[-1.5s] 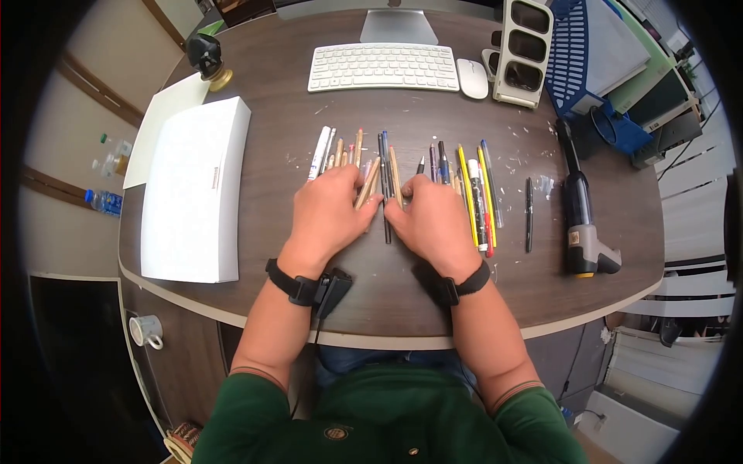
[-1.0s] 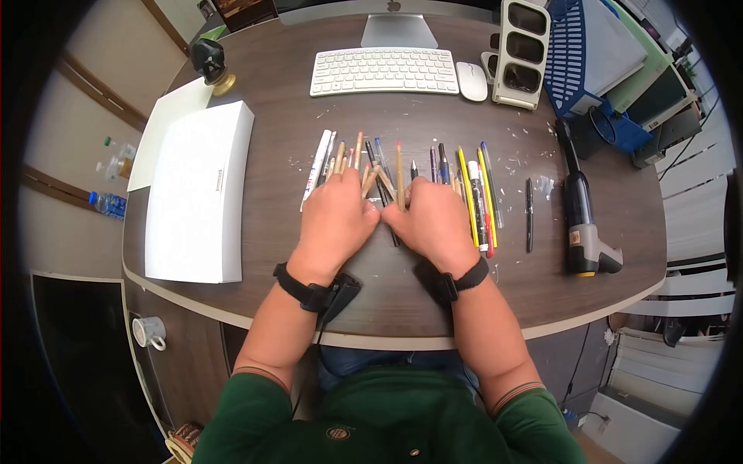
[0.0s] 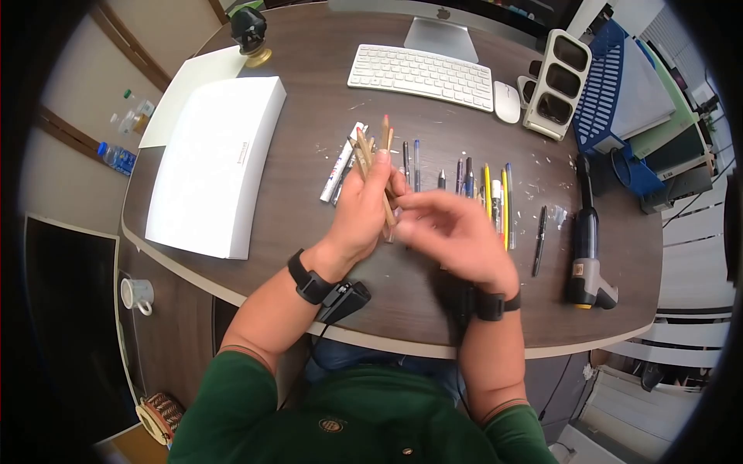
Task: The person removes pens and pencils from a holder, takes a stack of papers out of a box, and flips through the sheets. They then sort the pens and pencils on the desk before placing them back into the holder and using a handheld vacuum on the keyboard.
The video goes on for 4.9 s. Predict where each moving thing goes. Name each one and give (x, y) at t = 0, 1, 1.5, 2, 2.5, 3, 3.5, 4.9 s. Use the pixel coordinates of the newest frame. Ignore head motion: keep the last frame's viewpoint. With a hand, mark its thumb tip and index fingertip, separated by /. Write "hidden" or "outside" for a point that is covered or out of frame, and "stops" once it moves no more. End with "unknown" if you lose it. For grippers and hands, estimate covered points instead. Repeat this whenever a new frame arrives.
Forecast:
bunch of wooden colored pencils: (376, 174) (491, 195) (479, 194) (464, 195) (473, 191) (470, 190) (470, 190) (464, 186)
white marker: (341, 161) (341, 161) (341, 161) (341, 161) (341, 161) (360, 148) (351, 157) (351, 157)
clear black gel pen: (347, 172) (347, 172) (347, 172) (347, 172) (361, 158) (371, 149) (359, 168) (359, 168)
clear pen with red cap: hidden hidden hidden (383, 163) (383, 163) (368, 196) (374, 202) hidden
left hand: (385, 155)/(399, 176) (389, 178)/(374, 162) (378, 182)/(368, 179) (416, 202)/(412, 197) (366, 182)/(352, 169) (366, 185)/(354, 167) (362, 188)/(351, 168) (406, 193)/(412, 188)
right hand: (403, 230)/(400, 207) (513, 162)/(491, 165) (488, 160)/(463, 166) (447, 165)/(441, 176) (461, 163)/(458, 178) (457, 163)/(455, 178) (456, 163)/(453, 175) (438, 174)/(432, 171)

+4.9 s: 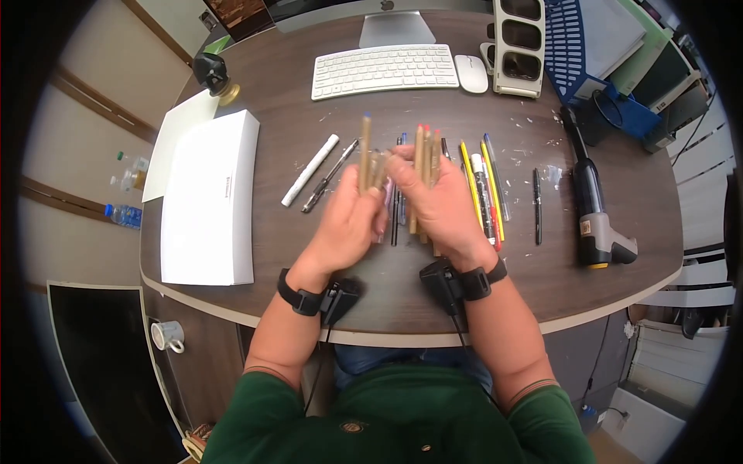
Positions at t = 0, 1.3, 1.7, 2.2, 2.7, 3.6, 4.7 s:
bunch of wooden colored pencils: (426, 168) (481, 156) (421, 171) (382, 184) (415, 173) (397, 192) (351, 168)
thin black pencil: (396, 194) (392, 179) (354, 150) (353, 163) stops
clear ballpoint with blue cap: (403, 179) (397, 168) (360, 146) stops
left hand: (374, 189)/(381, 183) (404, 225)/(410, 193) (369, 196)/(375, 178) (370, 195)/(385, 173) (378, 204)/(370, 140) (409, 245)/(412, 230) (383, 184)/(377, 192)
right hand: (393, 163)/(394, 161) (477, 127)/(481, 125) (394, 165)/(407, 152) (362, 191)/(373, 168) (393, 164)/(392, 155) (370, 200)/(371, 180) (431, 205)/(447, 198)

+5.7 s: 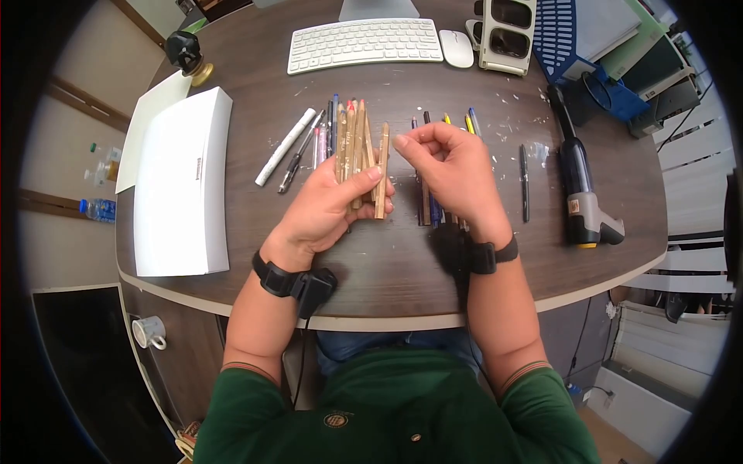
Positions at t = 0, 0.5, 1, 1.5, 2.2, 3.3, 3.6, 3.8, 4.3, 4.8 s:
bunch of wooden colored pencils: (354, 151) (365, 160) (363, 168) (364, 161) (359, 157) (357, 155) (350, 150) (341, 149) (353, 151) (351, 149)
purple pencil: (417, 172) (417, 172) (417, 172) (417, 172) (417, 172) (392, 168) stops
left hand: (375, 170)/(384, 164) (378, 178)/(394, 167) (394, 209)/(403, 191) (393, 187)/(389, 195) (389, 177)/(387, 185) (387, 174)/(385, 181) (382, 167)/(380, 175) (370, 157)/(375, 166) (374, 157)/(391, 165) (382, 164)/(378, 171)
right hand: (402, 142)/(406, 143) (388, 157)/(384, 156) (376, 179)/(362, 147) (405, 154)/(404, 130) (409, 191)/(427, 156) (402, 193)/(416, 175) (401, 186)/(413, 168) (395, 163)/(404, 144) (389, 183)/(383, 165) (441, 169)/(453, 158)

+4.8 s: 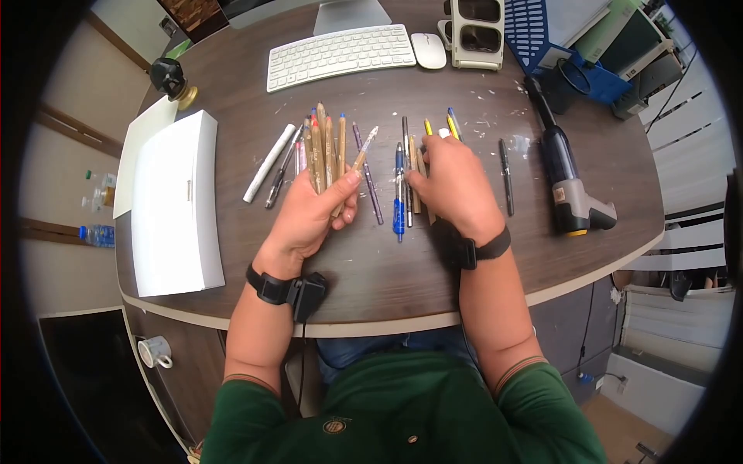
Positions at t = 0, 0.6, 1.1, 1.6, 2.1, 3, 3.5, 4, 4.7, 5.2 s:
bunch of wooden colored pencils: (326, 160) (330, 162) (331, 164) (340, 170) (335, 164) (335, 163) (340, 166) (345, 169) (309, 155) (308, 166)
purple pencil: (368, 173) (368, 173) (368, 173) (368, 173) (368, 173) (368, 173) (368, 173) (368, 173) (368, 173) (350, 189)
blue click pen: (399, 194) (399, 194) (399, 194) (399, 194) (399, 194) (399, 194) (399, 194) (399, 194) (399, 194) (361, 211)
black and silver pencil: (407, 172) (397, 170) (341, 144) stops
gray pen with black cap: hidden hidden hidden hidden (428, 193) (428, 193) (428, 193) (428, 193) (428, 193) (383, 211)
yellow pencil: (428, 128) (428, 128) (428, 128) (428, 128) (428, 128) (428, 128) (428, 128) (428, 128) (428, 128) (353, 156)
black marker with white cap: (425, 155) (425, 155) (425, 155) (425, 155) (425, 155) (425, 155) (425, 155) (425, 155) (432, 157) (354, 154)
yellow pencil: (453, 129) (453, 129) (453, 129) (453, 129) (453, 129) (453, 129) (453, 129) (453, 129) (443, 130) (371, 132)
clear ballpoint with blue cap: (455, 123) (455, 123) (455, 123) (455, 123) (455, 123) (455, 123) (455, 123) (455, 123) (440, 127) (362, 125)
black pen: (506, 176) (506, 176) (506, 176) (506, 176) (506, 176) (506, 176) (506, 176) (506, 176) (443, 158) (386, 145)
left hand: (357, 172)/(355, 179) (356, 175)/(360, 176) (355, 172)/(370, 164) (359, 185)/(373, 173) (357, 175)/(364, 177) (357, 180)/(363, 177) (361, 184)/(367, 175) (371, 187)/(377, 165) (336, 166)/(340, 157) (328, 165)/(332, 150)
right hand: (419, 171)/(431, 159) (411, 175)/(423, 171) (378, 167)/(379, 170) (357, 162)/(364, 160) (459, 148)/(464, 149) (439, 168)/(455, 174) (410, 144)/(421, 153) (367, 153)/(377, 157) (430, 180)/(452, 141) (364, 168)/(380, 141)

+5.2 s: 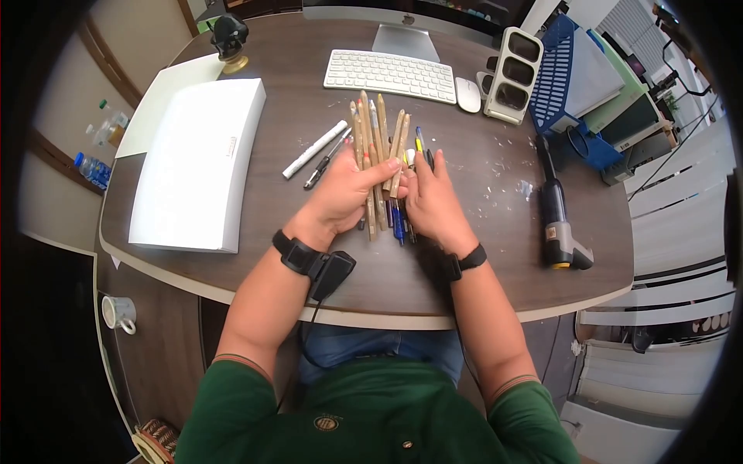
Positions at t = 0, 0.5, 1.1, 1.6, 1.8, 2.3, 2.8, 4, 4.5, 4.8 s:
bunch of wooden colored pencils: (375, 157) (407, 165) (424, 197) (423, 191) (426, 187) (426, 187) (439, 190) (493, 162) (485, 166) (479, 164)
purple pencil: (388, 191) (387, 173) (387, 149) stops
yellow pencil: (419, 147) (426, 158) (435, 172) stops
clear ballpoint with blue cap: (420, 139) (429, 142) (442, 146) stops
black pen: (431, 161) (434, 172) (438, 183) stops
left hand: (396, 160)/(397, 150) (420, 186)/(416, 145) (424, 238)/(435, 194) (419, 235)/(434, 193) (418, 231)/(435, 192) (413, 229)/(427, 203) (431, 241)/(444, 189) (399, 156)/(409, 155) (416, 178)/(416, 169) (417, 179)/(417, 171)
right hand: (407, 175)/(420, 158) (391, 185)/(398, 140) (392, 215)/(388, 171) (393, 201)/(391, 174) (400, 191)/(394, 167) (397, 185)/(395, 173) (418, 180)/(416, 176) (472, 153)/(480, 149) (456, 157)/(462, 152) (454, 159)/(461, 154)

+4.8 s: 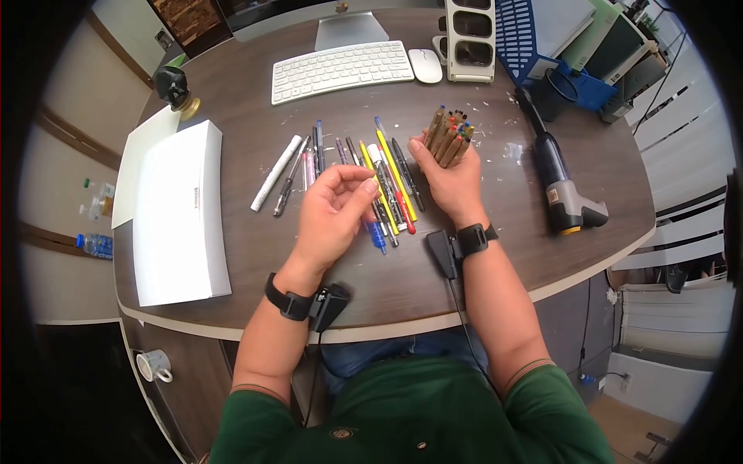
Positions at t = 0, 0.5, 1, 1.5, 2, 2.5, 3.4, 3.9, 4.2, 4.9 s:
bunch of wooden colored pencils: (447, 142) (435, 146) (351, 214) (341, 210) (341, 206) (336, 207) (342, 210) (342, 211) (335, 211) (495, 78)
left hand: (372, 183)/(373, 172) (372, 185)/(372, 171) (393, 236)/(389, 192) (357, 197)/(351, 196) (356, 195)/(356, 191) (344, 192)/(347, 196) (375, 205)/(364, 203) (365, 205)/(352, 184) (353, 192)/(341, 183) (360, 192)/(367, 157)
right hand: (416, 144)/(425, 136) (408, 152)/(418, 146) (352, 253)/(329, 222) (350, 251)/(334, 217) (340, 234)/(333, 190) (339, 243)/(328, 195) (349, 243)/(336, 213) (346, 248)/(331, 210) (344, 249)/(331, 219) (501, 102)/(512, 96)

